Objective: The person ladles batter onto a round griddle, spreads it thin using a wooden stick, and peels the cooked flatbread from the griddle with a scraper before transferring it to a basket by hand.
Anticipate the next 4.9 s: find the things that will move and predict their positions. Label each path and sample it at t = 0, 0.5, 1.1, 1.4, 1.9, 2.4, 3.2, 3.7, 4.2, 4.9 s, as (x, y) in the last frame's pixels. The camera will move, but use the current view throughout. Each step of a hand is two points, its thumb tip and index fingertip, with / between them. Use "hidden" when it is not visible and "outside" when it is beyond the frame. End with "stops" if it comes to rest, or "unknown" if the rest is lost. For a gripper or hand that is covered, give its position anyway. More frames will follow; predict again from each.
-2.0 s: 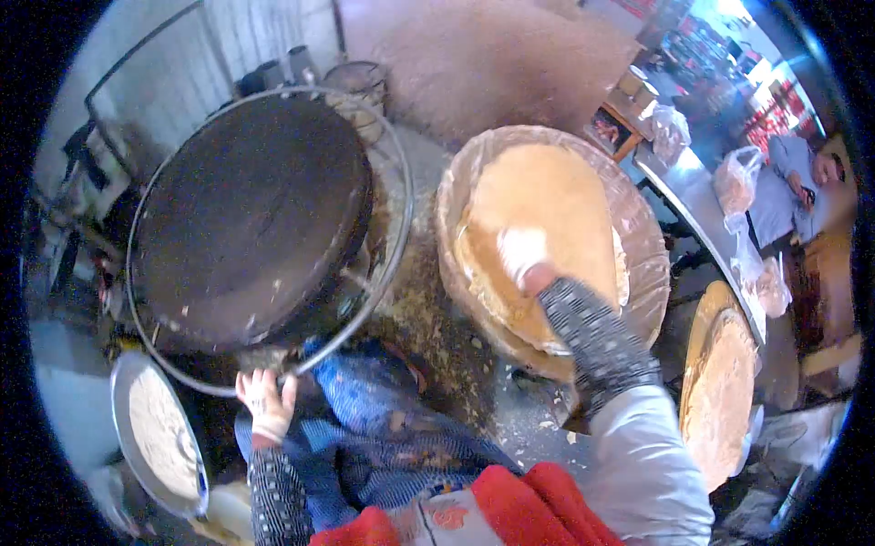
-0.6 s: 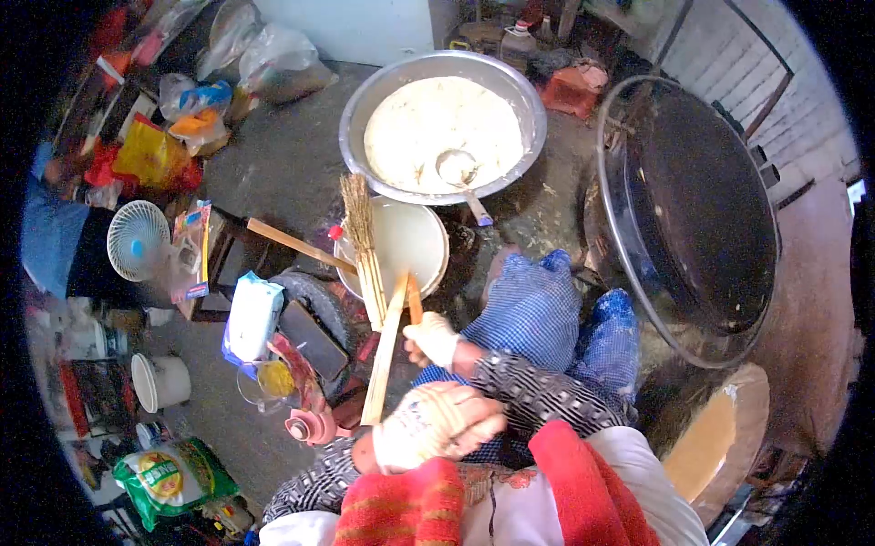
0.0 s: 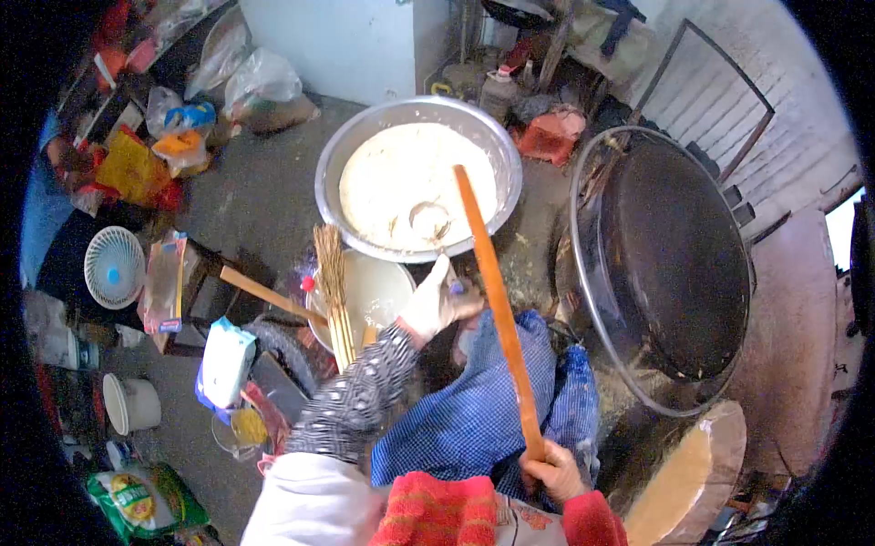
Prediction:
wooden spreading stick: (500, 311) (641, 332) (648, 341) (655, 352) (670, 358) (663, 307) (729, 334) (729, 331) (752, 356) (688, 331)
metal ladle with blue handle: (439, 246) (443, 188) (454, 233) (460, 216) (487, 242) (388, 264) (707, 305) (699, 340) (746, 289) (412, 240)
left hand: (446, 259)/(471, 271) (441, 231)/(438, 231) (434, 283)/(436, 254) (440, 247)/(437, 237) (475, 259)/(471, 272) (368, 275)/(368, 285) (665, 351)/(663, 322) (638, 342)/(669, 340) (670, 347)/(691, 325) (408, 268)/(396, 258)
right hand: (523, 464)/(521, 455) (586, 436)/(585, 437) (595, 435)/(590, 438) (599, 438)/(596, 441) (606, 445)/(604, 444) (619, 398)/(613, 396) (684, 391)/(682, 397) (688, 388)/(687, 392) (704, 397)/(705, 396) (667, 399)/(662, 405)

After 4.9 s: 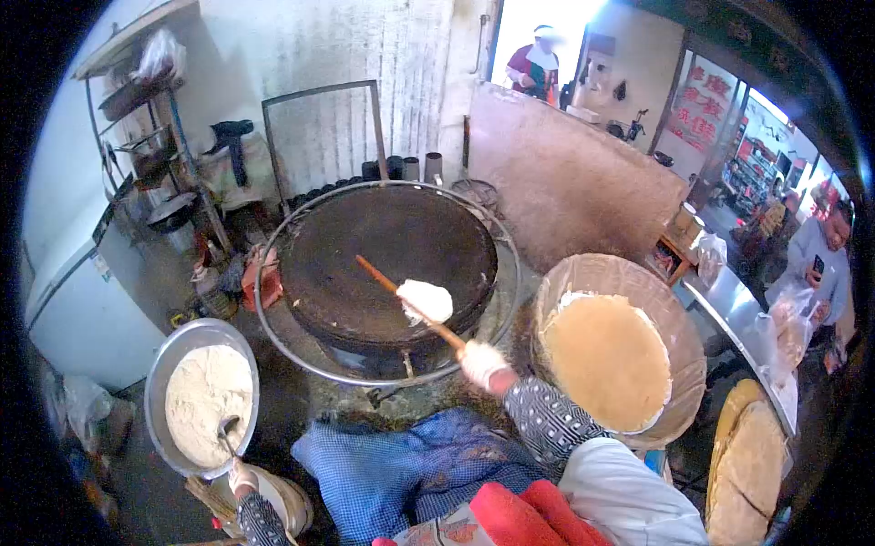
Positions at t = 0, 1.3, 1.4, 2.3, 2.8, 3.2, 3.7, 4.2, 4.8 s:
wooden spreading stick: (412, 306) (422, 310) (442, 292) (445, 286) (439, 294) (439, 284) (441, 280) (431, 282) (425, 277)
left hand: (244, 462)/(236, 462) (390, 395)/(374, 378) (384, 395)/(374, 377) (355, 391)/(335, 372) (403, 400)/(392, 378) (383, 396)/(374, 376) (357, 388)/(347, 374) (375, 388)/(355, 369) (384, 395)/(366, 375)
right hand: (458, 353)/(467, 358) (476, 344)/(486, 344) (489, 335)/(499, 336) (493, 327)/(503, 329) (483, 328)/(494, 324) (481, 319)/(493, 320) (486, 317)/(497, 318) (484, 324)/(495, 324) (478, 320)/(489, 317)

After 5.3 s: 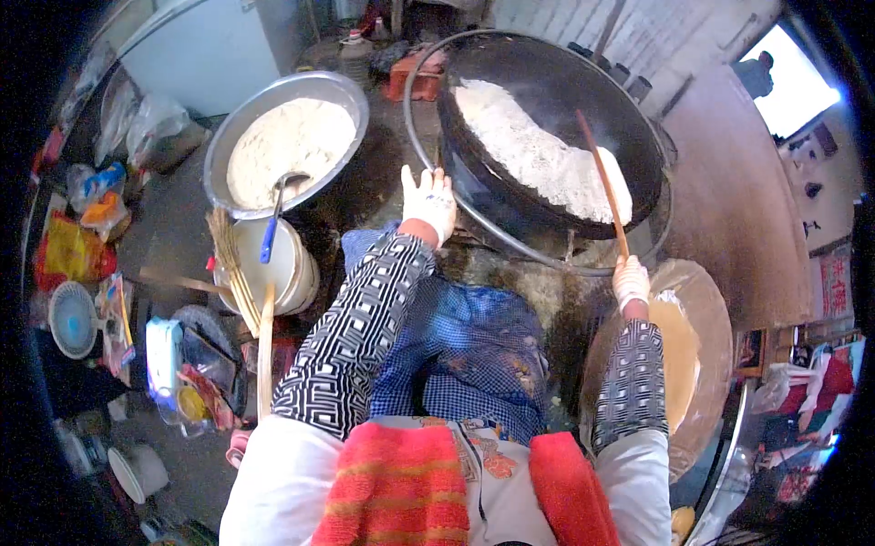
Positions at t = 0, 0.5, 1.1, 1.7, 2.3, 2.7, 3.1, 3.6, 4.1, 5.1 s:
wooden spreading stick: (604, 183) (573, 177) (595, 183) (585, 170) (584, 167) (606, 176) (607, 185) (606, 173) (566, 182) (611, 178)
round black rotating griddle with ring rail: (550, 132) (546, 130) (540, 128) (535, 126) (542, 126) (554, 135) (556, 145) (568, 133) (561, 133) (550, 132)
left hand: (444, 196)/(444, 175) (475, 234)/(476, 207) (444, 195)/(447, 181) (488, 238)/(490, 218) (457, 209)/(458, 191) (442, 206)/(434, 173) (485, 247)/(487, 212) (459, 225)/(457, 192) (492, 242)/(490, 211) (449, 203)/(445, 177)
right hand: (619, 253)/(626, 262) (599, 252)/(608, 258) (613, 245)/(621, 253) (610, 242)/(618, 249) (614, 238)/(621, 247) (619, 247)/(626, 254) (617, 239)/(623, 250) (621, 238)/(626, 249) (596, 255)/(604, 263) (623, 245)/(628, 253)

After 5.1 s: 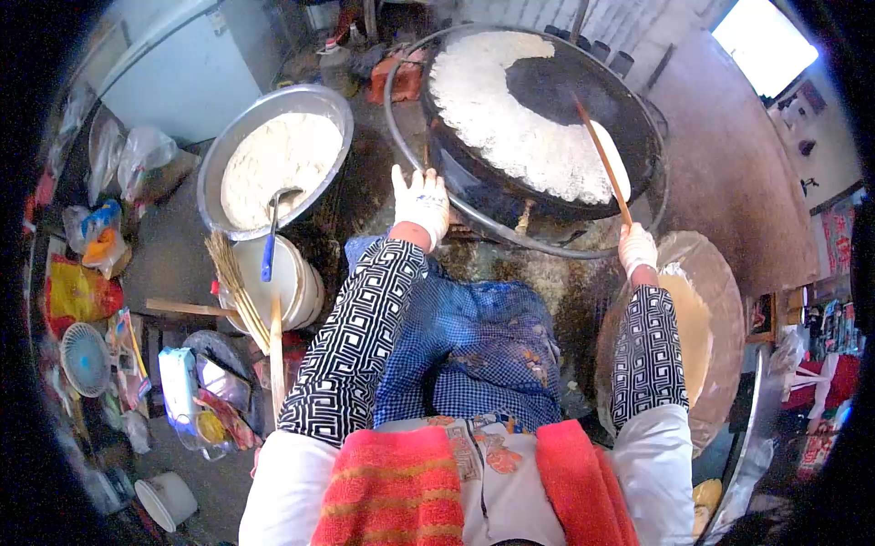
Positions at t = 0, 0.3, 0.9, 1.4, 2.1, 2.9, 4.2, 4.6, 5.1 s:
wooden spreading stick: (604, 160) (600, 157) (599, 147) (601, 154) (607, 160) (603, 161) (610, 186) (590, 182) (585, 177)
round black rotating griddle with ring rail: (537, 120) (526, 117) (539, 107) (560, 112) (554, 113) (549, 118) (544, 159) (547, 161) (544, 168)
left hand: (444, 203)/(437, 177) (438, 191)/(429, 170) (474, 226)/(477, 206) (456, 213)/(451, 189) (498, 255)/(495, 220) (448, 211)/(448, 188) (472, 245)/(472, 225) (452, 224)/(450, 204) (513, 283)/(518, 260)
right hand: (623, 226)/(629, 233) (617, 228)/(625, 234) (619, 212)/(626, 222) (625, 224)/(632, 231) (626, 225)/(631, 234) (627, 230)/(634, 239) (620, 257)/(625, 263) (618, 255)/(624, 262) (604, 257)/(612, 264)

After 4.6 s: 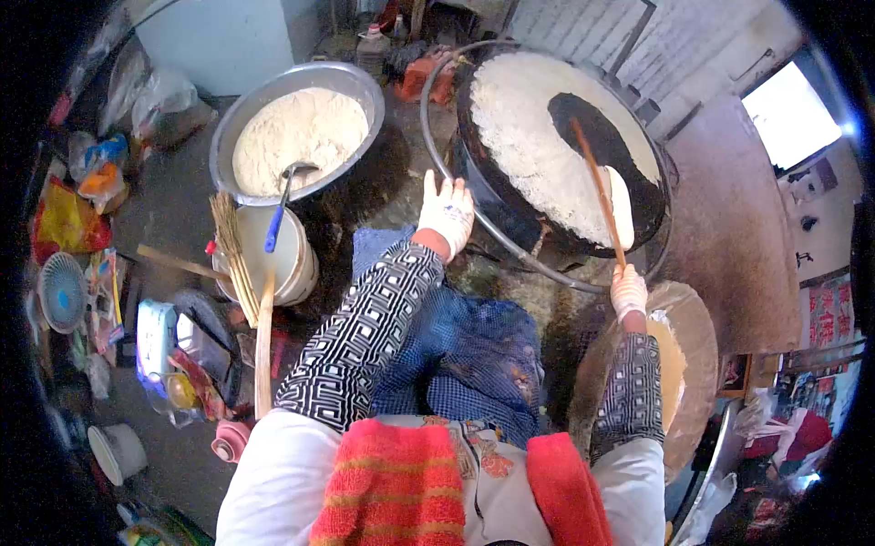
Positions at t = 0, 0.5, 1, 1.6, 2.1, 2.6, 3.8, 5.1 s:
wooden spreading stick: (600, 191) (595, 184) (624, 186) (615, 163) (601, 168) (572, 164) (578, 207) (569, 191)
round black rotating griddle with ring rail: (563, 150) (560, 154) (611, 145) (589, 121) (566, 108) (571, 111) (545, 103) (555, 110)
left hand: (463, 206)/(464, 189) (517, 274)/(525, 252) (503, 244)/(508, 212) (467, 202)/(464, 171) (512, 241)/(511, 212) (482, 207)/(485, 190) (611, 198)/(650, 203) (459, 242)/(466, 209)
right hand: (623, 264)/(628, 274) (609, 263)/(616, 273) (628, 250)/(625, 256) (626, 227)/(629, 239) (620, 237)/(625, 247) (606, 239)/(615, 247) (612, 289)/(618, 289) (605, 275)/(609, 277)

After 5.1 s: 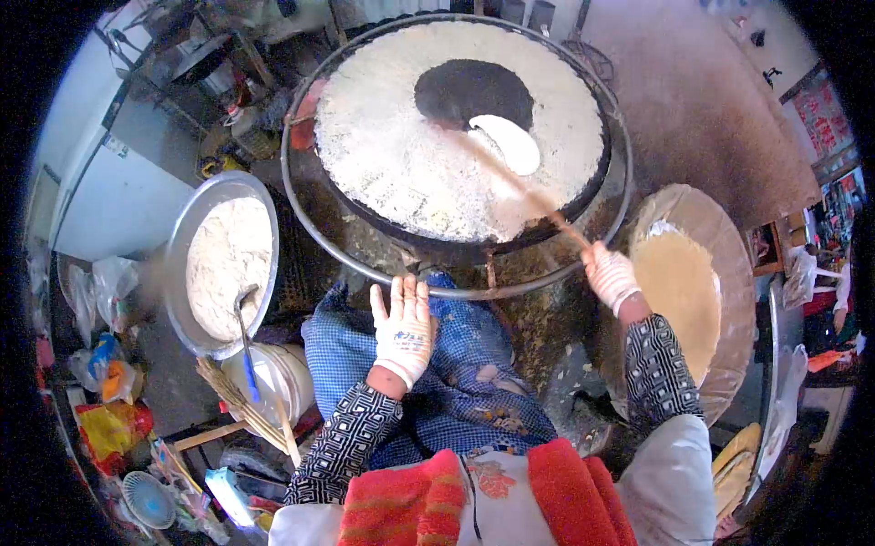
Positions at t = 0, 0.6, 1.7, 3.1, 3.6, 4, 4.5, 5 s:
wooden spreading stick: (514, 184) (538, 165) (481, 159) (505, 128) (505, 105) (490, 124) (551, 116) (553, 146)
round black rotating griddle with ring rail: (461, 131) (465, 134) (460, 105) (481, 94) (434, 80) (439, 78) (471, 88) (494, 124)
left hand: (431, 317)/(420, 283) (416, 288)/(404, 262) (426, 275)/(413, 244) (376, 258)/(364, 229) (317, 217)/(305, 190) (486, 279)/(471, 241) (423, 266)/(416, 239) (374, 238)/(365, 215)
right hand: (588, 257)/(592, 256) (611, 236)/(619, 229) (566, 224)/(578, 224) (561, 192)/(563, 196) (574, 170)/(585, 170) (577, 198)/(590, 203) (607, 190)/(616, 191) (612, 210)/(620, 216)

